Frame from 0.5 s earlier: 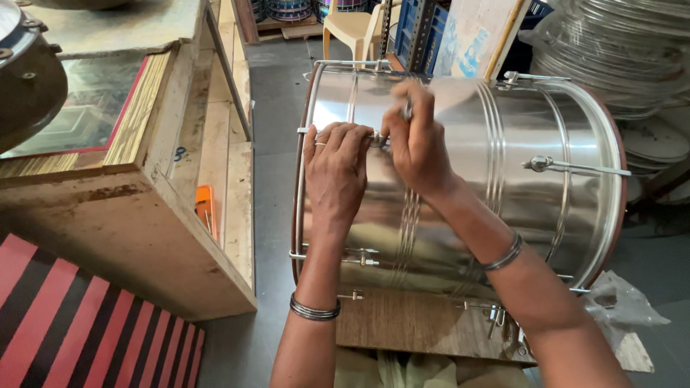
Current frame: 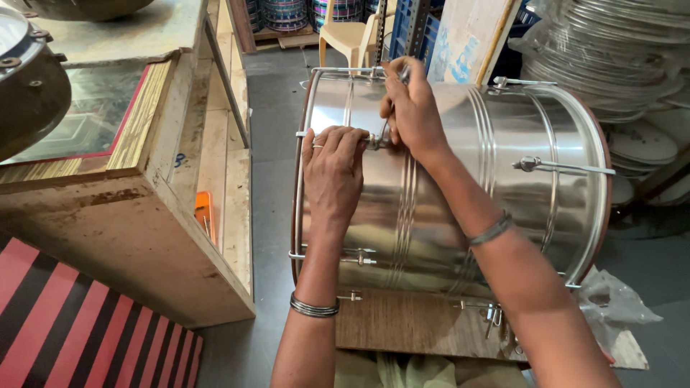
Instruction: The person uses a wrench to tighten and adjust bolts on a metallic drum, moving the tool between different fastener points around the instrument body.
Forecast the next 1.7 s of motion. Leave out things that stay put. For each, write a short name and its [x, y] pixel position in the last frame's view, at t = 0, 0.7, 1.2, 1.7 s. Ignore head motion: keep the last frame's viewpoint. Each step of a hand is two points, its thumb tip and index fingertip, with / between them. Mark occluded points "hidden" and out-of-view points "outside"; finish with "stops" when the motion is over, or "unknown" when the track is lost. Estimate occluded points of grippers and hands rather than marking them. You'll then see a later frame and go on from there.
small metal wrench: [391, 109] [397, 106] [374, 161] [392, 105]
right hand: [390, 78]/[388, 75] [407, 72]/[403, 68] [368, 168]/[370, 156] [394, 76]/[391, 67]

